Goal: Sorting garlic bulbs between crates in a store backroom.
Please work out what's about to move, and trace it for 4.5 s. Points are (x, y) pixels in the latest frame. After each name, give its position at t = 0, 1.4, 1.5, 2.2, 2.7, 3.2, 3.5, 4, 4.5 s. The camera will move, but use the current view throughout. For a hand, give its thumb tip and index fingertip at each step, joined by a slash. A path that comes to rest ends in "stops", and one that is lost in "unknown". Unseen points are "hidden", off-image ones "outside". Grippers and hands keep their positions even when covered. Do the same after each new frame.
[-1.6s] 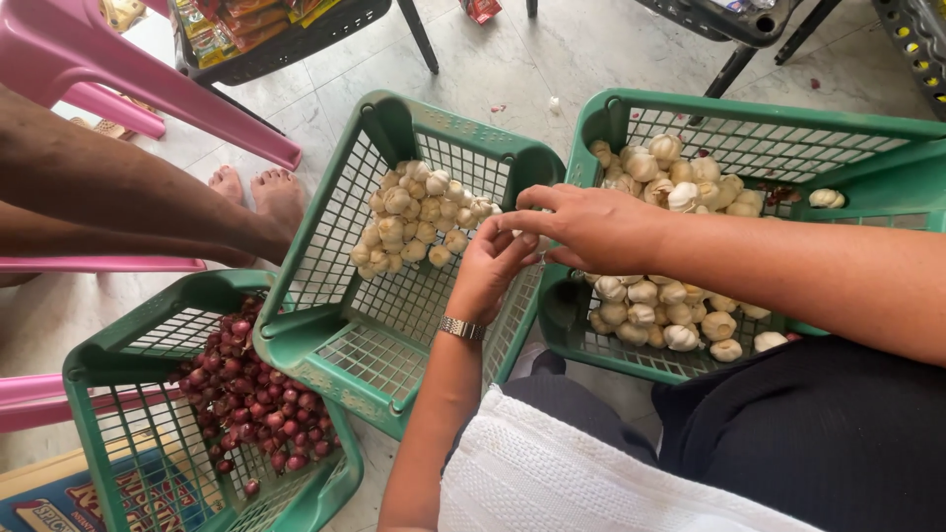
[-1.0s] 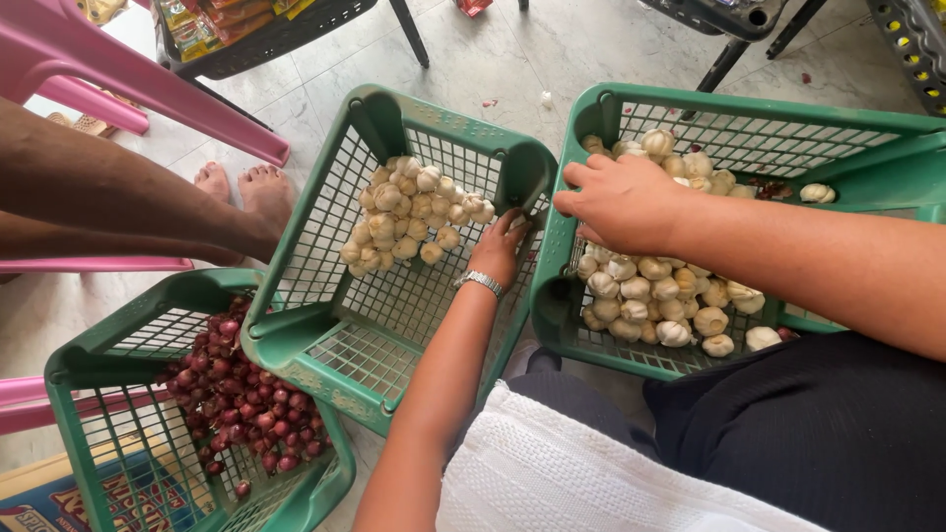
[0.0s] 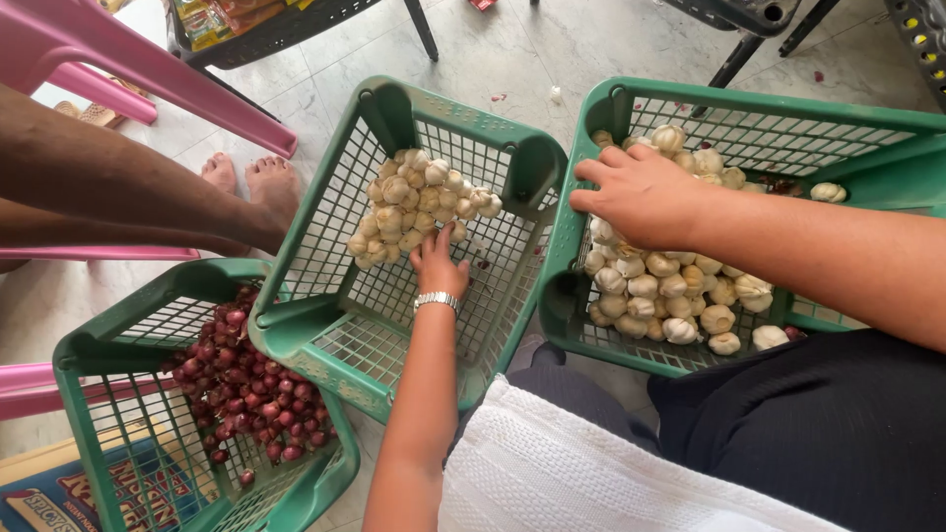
white garlic bulb: hidden (576, 185) (597, 164) hidden hidden hidden hidden hidden hidden
white garlic bulb: hidden (538, 258) (529, 248) (575, 241) hidden hidden hidden hidden hidden
white garlic bulb: hidden hidden hidden hidden hidden hidden (461, 298) (495, 239) (568, 220)
left hand: (467, 261)/(450, 225) (539, 237)/(544, 216) (518, 225)/(543, 224) (553, 244)/(533, 196) (418, 253)/(382, 210) (450, 265)/(419, 228) (468, 273)/(446, 238) (515, 252)/(494, 222) (537, 255)/(523, 211)
right hand: (625, 214)/(581, 204) (589, 219)/(558, 205) (624, 191)/(590, 177) (580, 255)/(543, 238) (608, 242)/(576, 217) (600, 245)/(570, 223) (597, 244)/(569, 222) (580, 235)/(543, 214) (582, 237)/(547, 216)

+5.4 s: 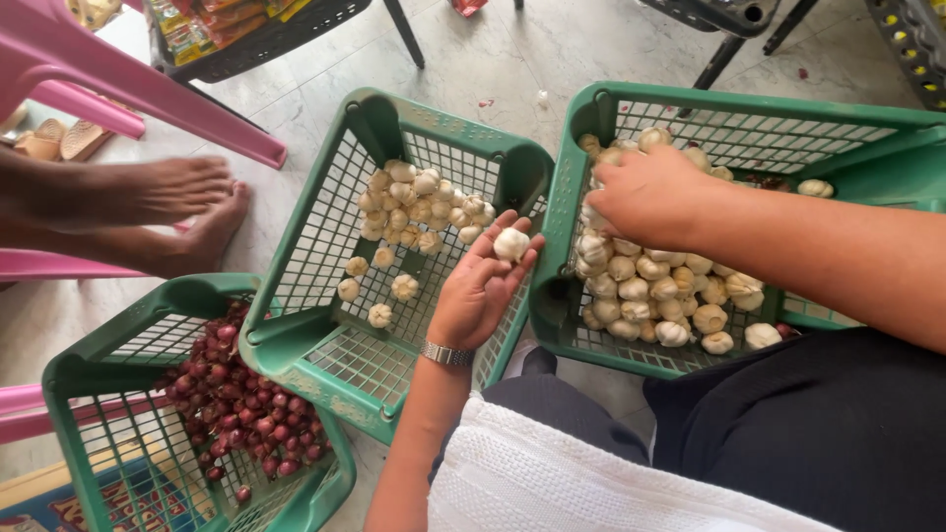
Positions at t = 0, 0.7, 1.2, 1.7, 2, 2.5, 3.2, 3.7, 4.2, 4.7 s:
white garlic bulb: (405, 287) (405, 287) (430, 279) (509, 205) (577, 214) hidden hidden hidden hidden hidden
white garlic bulb: (380, 315) (380, 315) (380, 315) (380, 315) (380, 315) (419, 298) (488, 268) (530, 263) (561, 251) hidden
white garlic bulb: hidden (464, 307) (464, 307) (464, 307) (464, 307) (464, 307) (483, 232) hidden hidden hidden
left hand: (501, 256)/(511, 214) (455, 236)/(431, 215) (447, 293)/(424, 271) (514, 218)/(489, 193) (532, 237)/(520, 212) (453, 290)/(406, 276) (494, 240)/(492, 234) (536, 250)/(544, 228) (541, 251)/(533, 207) (386, 261)/(353, 251)
right hand: (612, 239)/(606, 211) (635, 196)/(621, 187) (625, 217)/(609, 182) (575, 233)/(525, 198) (569, 248)/(541, 227) (595, 222)/(570, 200) (569, 249)/(511, 217) (563, 235)/(529, 223) (568, 270)/(525, 253) (607, 245)/(575, 218)

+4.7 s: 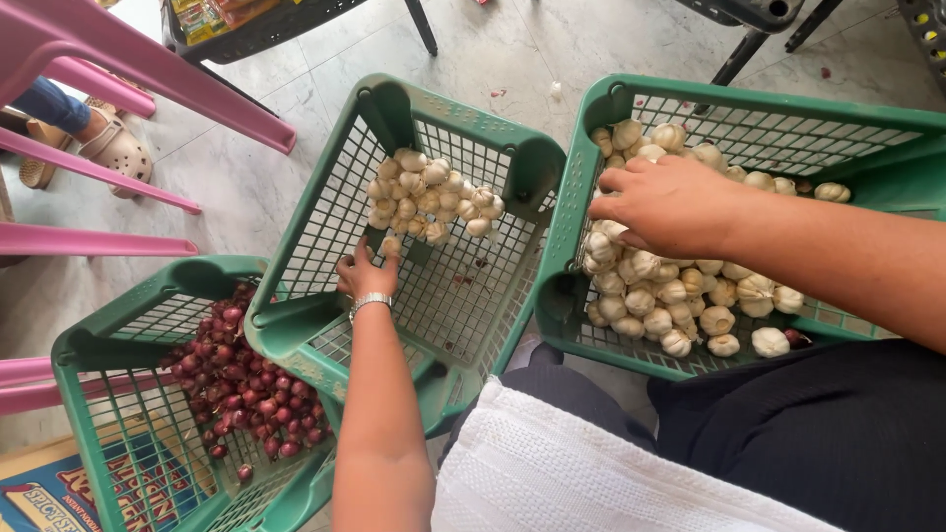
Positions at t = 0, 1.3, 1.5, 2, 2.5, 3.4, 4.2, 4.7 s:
cream garlic bulb: hidden (560, 278) (547, 259) (579, 246) hidden hidden hidden hidden
left hand: (395, 250)/(363, 239) (567, 250)/(577, 227) (543, 235)/(562, 227) (557, 239)/(563, 202) (469, 240)/(458, 219) (504, 256)/(510, 200) (497, 265)/(511, 243) (529, 220)/(513, 174)
right hand: (623, 244)/(591, 215) (583, 263)/(549, 247) (604, 241)/(570, 220) (579, 269)/(547, 237) (630, 253)/(607, 223) (610, 261)/(579, 239) (599, 257)/(570, 238) (570, 237)/(542, 204)

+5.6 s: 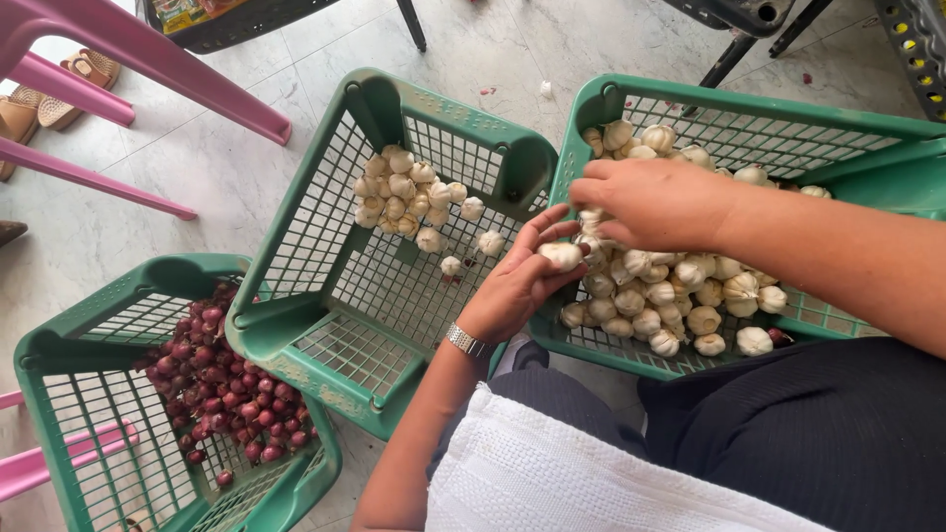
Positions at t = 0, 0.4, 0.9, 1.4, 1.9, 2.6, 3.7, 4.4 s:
white garlic bulb: (560, 256) (560, 232) (600, 222) hidden hidden hidden hidden hidden
white garlic bulb: (491, 242) (491, 242) (491, 242) (473, 234) (582, 231) hidden hidden hidden
left hand: (557, 251)/(564, 208) (561, 251)/(553, 222) (466, 214)/(467, 234) (486, 241)/(464, 222) (529, 241)/(515, 222) (461, 281)/(446, 258) (499, 233)/(482, 199) (469, 267)/(460, 243)
right hand: (606, 236)/(578, 202) (591, 231)/(553, 206) (617, 246)/(579, 213) (584, 219)/(550, 203) (599, 255)/(561, 218) (594, 245)/(562, 224) (602, 264)/(564, 238) (600, 257)/(562, 239)

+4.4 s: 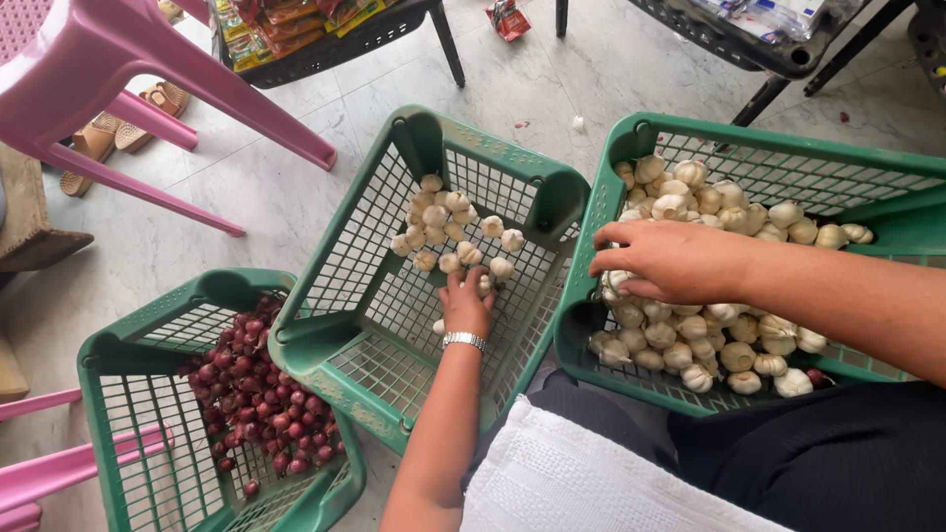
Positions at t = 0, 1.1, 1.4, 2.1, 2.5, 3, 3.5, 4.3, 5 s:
cream garlic bulb: hidden (538, 314) (518, 286) (587, 260) hidden hidden hidden hidden hidden
white garlic bulb: hidden hidden hidden (513, 264) (528, 268) (593, 265) hidden hidden hidden
white garlic bulb: (440, 325) (440, 325) (440, 325) (440, 325) (440, 325) (440, 325) (461, 325) hidden hidden
left hand: (494, 296)/(486, 272) (543, 278)/(550, 255) (508, 270)/(514, 245) (517, 268)/(511, 239) (533, 273)/(525, 255) (540, 283)/(537, 263) (468, 343)/(453, 322) (490, 270)/(473, 247) (479, 295)/(467, 263)
right hand: (624, 294)/(587, 274) (596, 305)/(556, 269) (620, 281)/(578, 249) (599, 281)/(573, 251) (600, 274)/(578, 246) (607, 288)/(572, 253) (632, 275)/(603, 244) (669, 243)/(628, 225) (623, 267)/(596, 243)

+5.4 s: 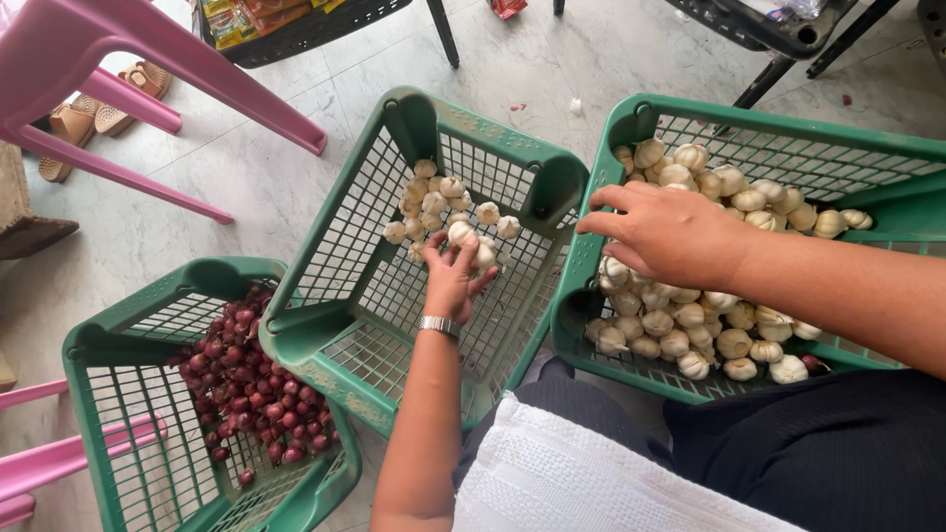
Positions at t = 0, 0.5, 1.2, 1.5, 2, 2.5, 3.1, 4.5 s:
white garlic bulb: (482, 254) (573, 259) hidden hidden hidden hidden hidden hidden
white garlic bulb: (461, 235) (537, 237) (527, 241) (561, 243) (633, 237) hidden hidden hidden
white garlic bulb: hidden (480, 250) (480, 250) (480, 250) (480, 250) (486, 259) (556, 242) hidden
white garlic bulb: (508, 226) (508, 226) (508, 226) (508, 226) (508, 226) (508, 226) (508, 226) (536, 245)
white garlic bulb: (488, 213) (488, 213) (488, 213) (488, 213) (488, 213) (488, 213) (488, 213) (532, 287)
left hand: (471, 241)/(448, 232) (544, 239)/(547, 223) (528, 243)/(536, 237) (561, 253)/(554, 226) (534, 250)/(534, 260) (491, 274)/(488, 246) (558, 248)/(563, 242) (520, 259)/(531, 234)
right hand: (610, 255)/(584, 228) (584, 282)/(559, 231) (692, 222)/(678, 206) (591, 275)/(559, 221) (648, 259)/(636, 223) (652, 259)/(636, 224) (589, 281)/(539, 239) (603, 279)/(522, 239)

